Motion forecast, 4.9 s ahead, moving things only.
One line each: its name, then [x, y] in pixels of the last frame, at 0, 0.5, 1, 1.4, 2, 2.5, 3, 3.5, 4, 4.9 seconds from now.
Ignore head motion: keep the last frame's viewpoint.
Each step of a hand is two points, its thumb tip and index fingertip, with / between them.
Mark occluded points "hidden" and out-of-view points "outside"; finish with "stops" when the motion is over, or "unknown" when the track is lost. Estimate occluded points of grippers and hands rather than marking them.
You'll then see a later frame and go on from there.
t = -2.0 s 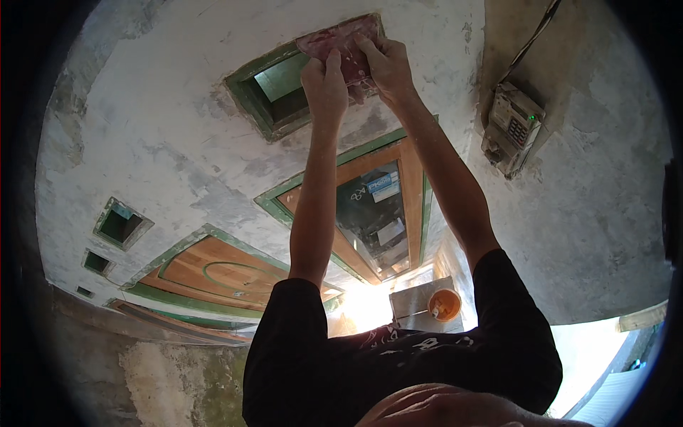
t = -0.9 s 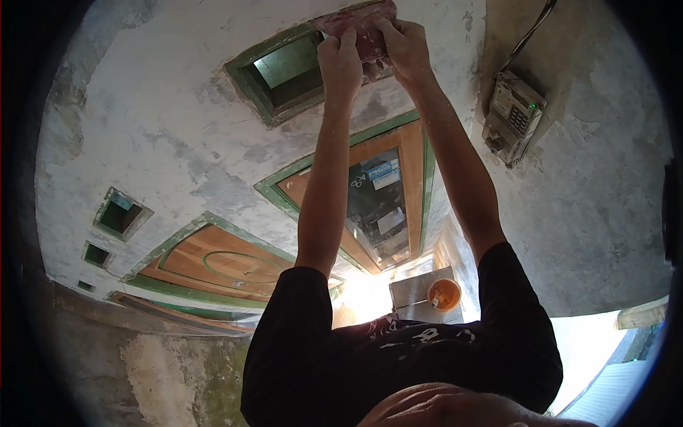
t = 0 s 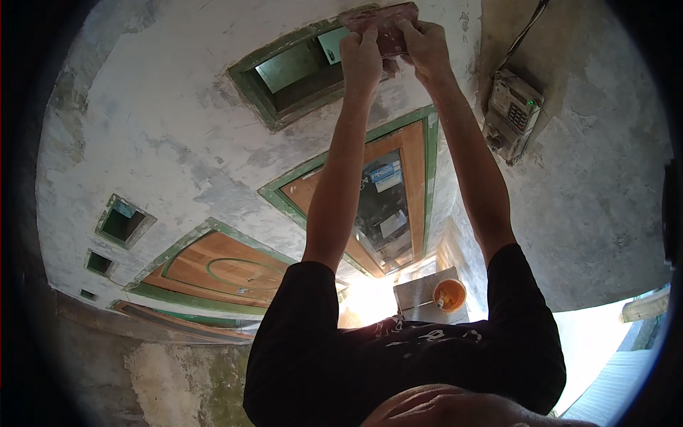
reddish plastic putty scraper: [383, 28] [302, 60] [299, 131] [278, 165] [264, 153] [268, 158] [258, 147] [308, 175] [413, 140] [413, 122]
left hand: [372, 28]/[385, 44] [291, 64]/[306, 67] [298, 139]/[304, 138] [271, 174]/[283, 177] [255, 164]/[266, 165] [255, 162]/[265, 162] [246, 154]/[254, 151] [301, 184]/[311, 189] [412, 151]/[411, 154] [417, 131]/[415, 138]
right hand: [395, 20]/[392, 35] [316, 46]/[315, 61] [308, 126]/[313, 140] [289, 164]/[293, 178] [273, 151]/[282, 166] [273, 150]/[281, 167] [265, 144]/[276, 158] [316, 173]/[325, 185] [424, 148]/[419, 149] [425, 124]/[414, 125]

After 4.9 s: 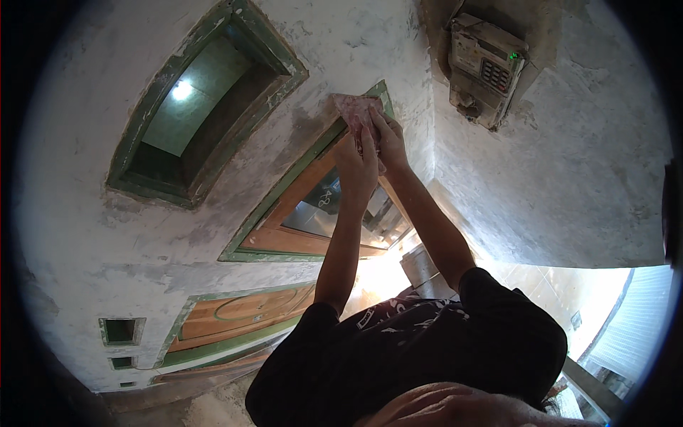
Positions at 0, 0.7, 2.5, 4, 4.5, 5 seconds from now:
reddish plastic putty scraper: [359, 113] [356, 106] [359, 89] [370, 94] [368, 76] [354, 71]
left hand: [366, 127]/[367, 135] [367, 118]/[366, 120] [365, 105]/[362, 99] [381, 111]/[390, 115] [376, 91]/[386, 108] [364, 83]/[377, 97]
right hand: [375, 109]/[363, 114] [375, 103]/[366, 110] [377, 89]/[368, 98] [386, 78]/[385, 91] [378, 62]/[383, 80] [367, 54]/[370, 73]

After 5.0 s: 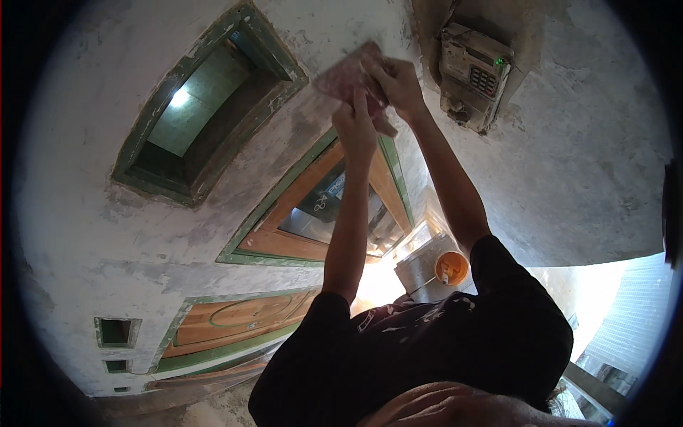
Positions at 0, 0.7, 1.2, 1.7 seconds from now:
reddish plastic putty scraper: [353, 78] [387, 135] [377, 106] [380, 107]
left hand: [362, 89]/[375, 103] [386, 139]/[394, 147] [380, 119]/[389, 127] [384, 122]/[393, 128]
right hand: [366, 61]/[368, 80] [398, 122]/[397, 137] [388, 101]/[389, 115] [390, 104]/[390, 115]

